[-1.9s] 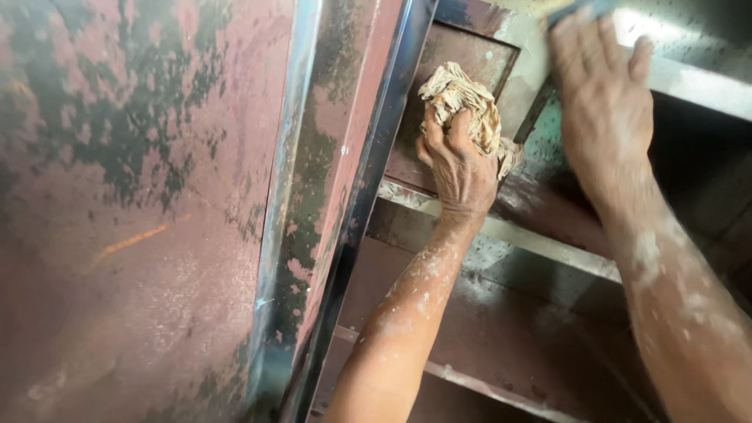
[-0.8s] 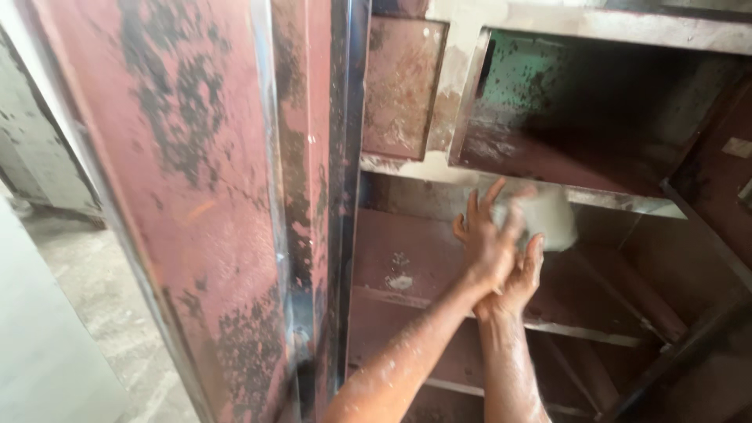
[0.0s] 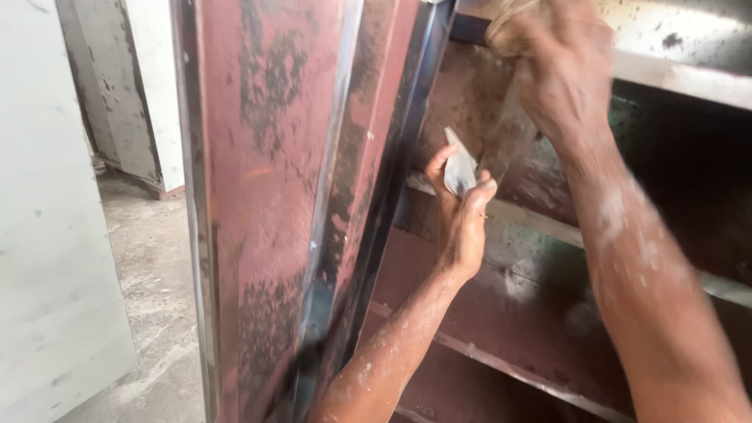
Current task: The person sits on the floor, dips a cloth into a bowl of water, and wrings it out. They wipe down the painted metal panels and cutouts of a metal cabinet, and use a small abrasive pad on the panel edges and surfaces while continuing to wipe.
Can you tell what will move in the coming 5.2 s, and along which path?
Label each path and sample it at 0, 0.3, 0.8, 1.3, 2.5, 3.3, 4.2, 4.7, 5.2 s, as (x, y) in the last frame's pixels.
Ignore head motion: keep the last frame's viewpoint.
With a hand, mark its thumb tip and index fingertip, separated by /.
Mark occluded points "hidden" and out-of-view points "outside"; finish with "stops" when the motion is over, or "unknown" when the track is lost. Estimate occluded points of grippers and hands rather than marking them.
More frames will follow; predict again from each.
crumpled beige cloth: (517, 26) (538, 35) (626, 150) (637, 168) (624, 185) hidden (673, 44) hidden hidden
dark sandpaper abrasive pad: (459, 165) (462, 136) (488, 34) (510, 66) (514, 72) (519, 88) (523, 79) (505, 36) (550, 41)
left hand: (485, 182)/(459, 151) (488, 145)/(462, 124) (559, 64)/(528, 14) (569, 81)/(529, 27) (572, 96)/(529, 43) (570, 117)/(535, 59) (580, 102)/(539, 41) (571, 88)/(531, 34) (609, 74)/(564, 10)
right hand: (528, 70)/(523, 42) (524, 67)/(524, 46) (633, 153)/(627, 143) (645, 157)/(660, 150) (694, 180)/(641, 158) outside/(601, 8) (566, 12)/(584, 14) unknown

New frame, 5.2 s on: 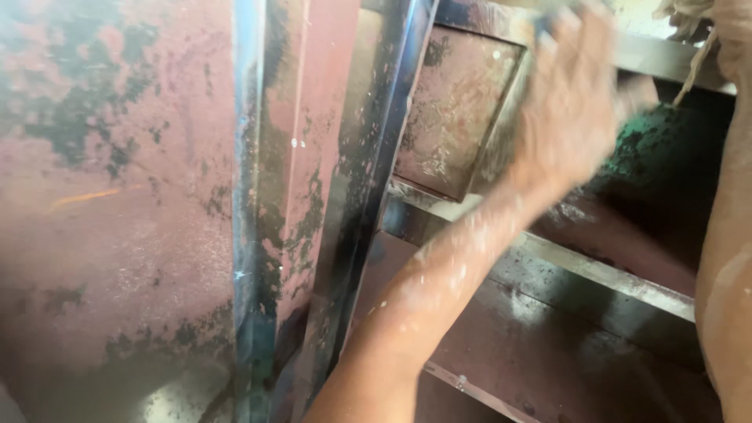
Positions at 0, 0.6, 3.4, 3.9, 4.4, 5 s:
crumpled beige cloth: hidden (734, 21) hidden hidden (498, 128) (535, 299)
dark sandpaper abrasive pad: (566, 31) (513, 5) (584, 21) (532, 100) (470, 194) (469, 286)
left hand: (638, 71)/outside (676, 31)/(614, 10) (648, 73)/outside (574, 161)/(555, 93) (493, 239)/(495, 206) (428, 285)/(445, 277)

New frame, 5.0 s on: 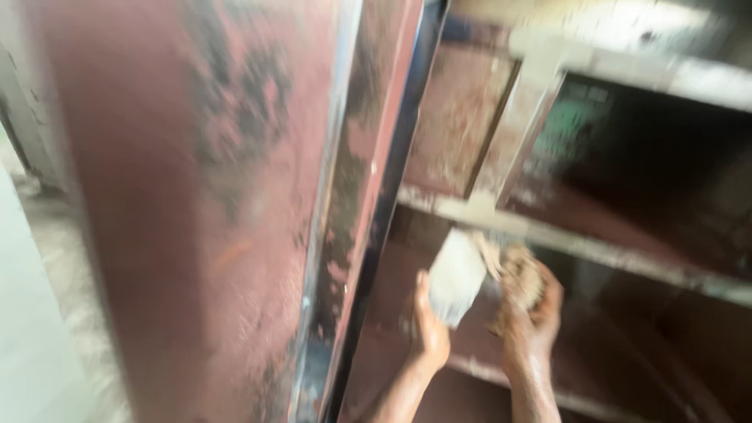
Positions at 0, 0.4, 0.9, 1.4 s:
crumpled beige cloth: (521, 280) (497, 289) (493, 324) (477, 256)
dark sandpaper abrasive pad: (456, 276) (473, 280) (599, 255) (538, 312)
left hand: (419, 281)/(431, 270) (436, 290)/(483, 288) (483, 306)/(492, 304) (490, 241)/(495, 221)
right hand: (507, 276)/(530, 262) (450, 308)/(483, 286) (552, 282)/(574, 260) (535, 333)/(519, 298)

